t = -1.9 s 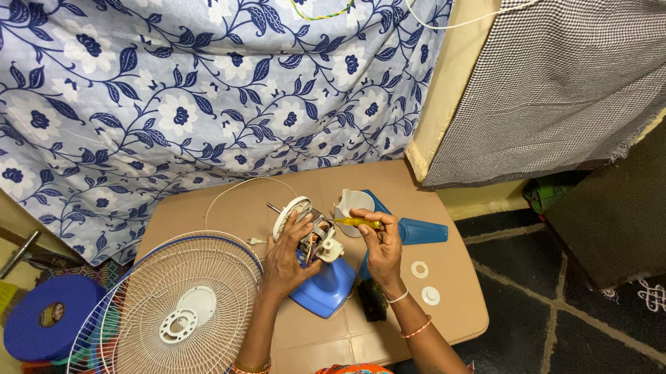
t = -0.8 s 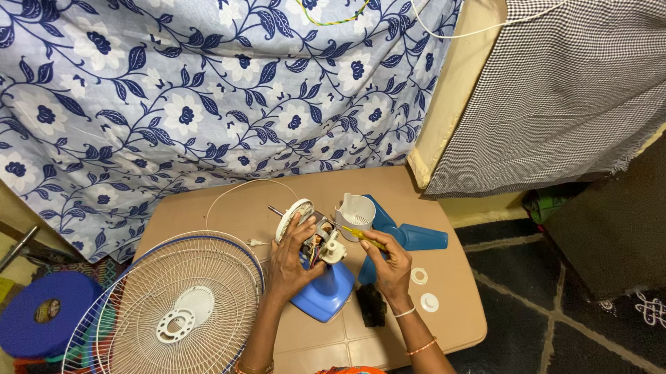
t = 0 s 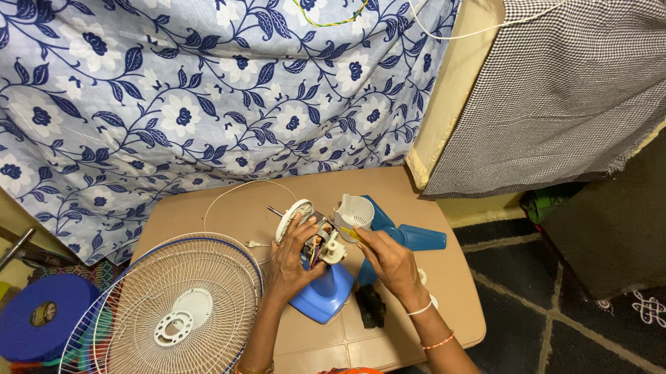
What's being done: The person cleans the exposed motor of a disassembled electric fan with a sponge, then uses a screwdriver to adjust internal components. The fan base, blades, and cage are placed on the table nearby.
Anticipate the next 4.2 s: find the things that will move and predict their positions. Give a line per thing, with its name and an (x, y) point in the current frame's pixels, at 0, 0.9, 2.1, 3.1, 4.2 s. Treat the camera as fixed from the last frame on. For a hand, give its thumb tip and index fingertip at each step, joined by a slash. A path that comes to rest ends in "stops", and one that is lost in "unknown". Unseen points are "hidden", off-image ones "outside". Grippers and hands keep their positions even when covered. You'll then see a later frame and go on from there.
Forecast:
yellow-handled screwdriver: (352, 234) (346, 227) (362, 249) (356, 242) (357, 243)
right hand: (360, 247)/(357, 227) (357, 239)/(351, 226) (365, 258)/(363, 245) (363, 252)/(361, 241) (360, 251)/(358, 237)

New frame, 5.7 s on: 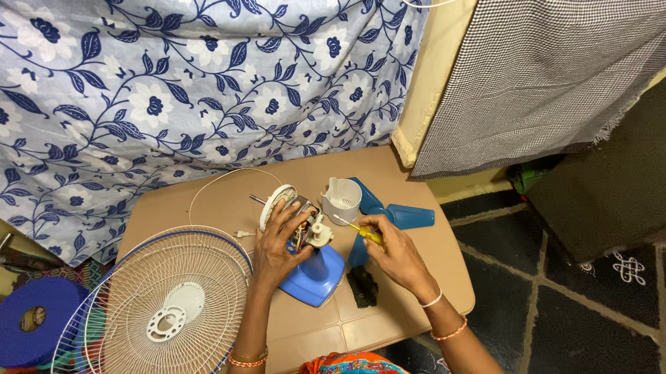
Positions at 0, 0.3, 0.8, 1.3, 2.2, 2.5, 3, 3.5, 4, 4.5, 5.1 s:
yellow-handled screwdriver: (362, 231) (365, 228) (359, 213) (347, 215) (338, 213) (338, 210) (340, 210) (331, 213) (332, 210) (332, 205) (335, 201)
right hand: (364, 244)/(364, 223) (365, 236)/(369, 215) (362, 217)/(360, 205) (346, 218)/(340, 202) (335, 221)/(335, 195) (342, 216)/(334, 191) (342, 216)/(337, 193) (337, 220)/(322, 196) (331, 224)/(326, 191) (336, 209)/(321, 187) (335, 211)/(333, 185)

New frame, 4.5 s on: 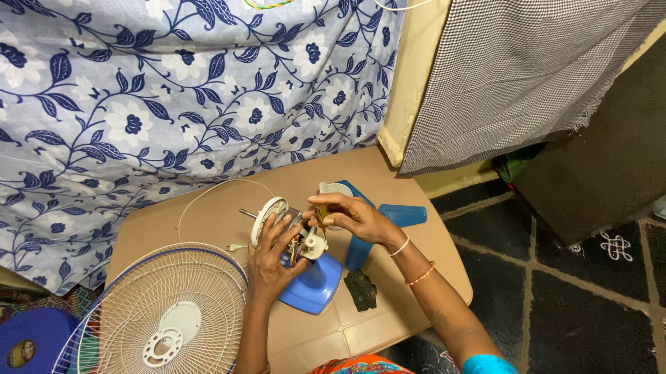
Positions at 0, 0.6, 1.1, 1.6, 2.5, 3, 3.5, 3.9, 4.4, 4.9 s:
right hand: (326, 219)/(309, 198) (326, 221)/(321, 195) (323, 226)/(313, 196) (327, 223)/(334, 189) (320, 226)/(315, 196) (333, 221)/(328, 195) (331, 225)/(326, 199) (325, 229)/(316, 202) (335, 219)/(327, 199) (330, 219)/(326, 191)

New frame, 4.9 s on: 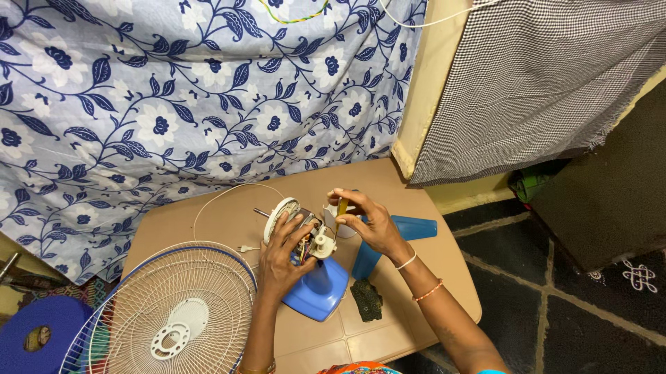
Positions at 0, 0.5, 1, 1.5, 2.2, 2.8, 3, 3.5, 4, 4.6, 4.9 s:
right hand: (340, 220)/(337, 193) (337, 223)/(336, 203) (338, 228)/(330, 204) (345, 220)/(337, 200) (341, 228)/(335, 203) (328, 232)/(330, 203) (338, 228)/(333, 201) (339, 222)/(340, 192) (339, 224)/(348, 196) (342, 222)/(345, 196) (334, 229)/(344, 199)

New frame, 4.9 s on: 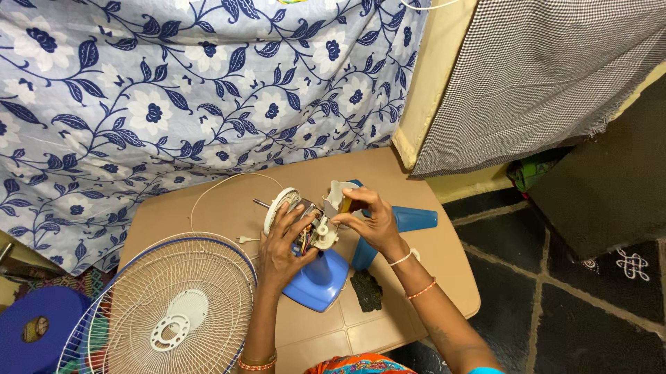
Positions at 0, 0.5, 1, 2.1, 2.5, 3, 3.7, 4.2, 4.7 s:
right hand: (335, 221)/(346, 191) (342, 221)/(348, 195) (343, 218)/(346, 193) (338, 216)/(343, 190) (341, 224)/(338, 201) (348, 221)/(343, 198) (336, 224)/(337, 198) (349, 223)/(352, 194) (355, 220)/(362, 189)

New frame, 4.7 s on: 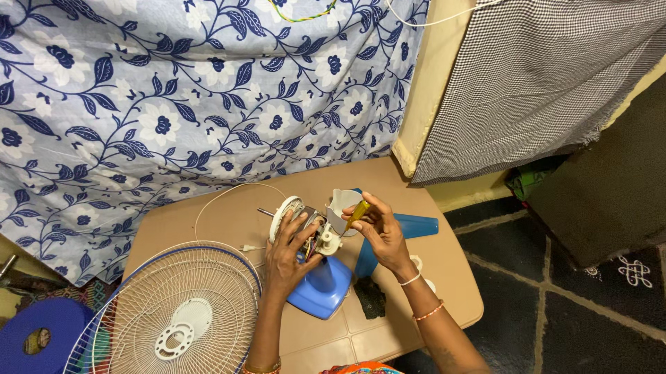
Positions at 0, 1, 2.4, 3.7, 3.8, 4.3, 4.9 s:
yellow-handled screwdriver: (355, 216) (354, 215) (348, 217) (340, 217) (341, 214) (360, 207) (352, 216)
right hand: (357, 225)/(363, 195) (355, 225)/(361, 195) (351, 223)/(351, 200) (345, 229)/(335, 197) (342, 228)/(337, 194) (363, 217)/(365, 184) (354, 224)/(355, 200)

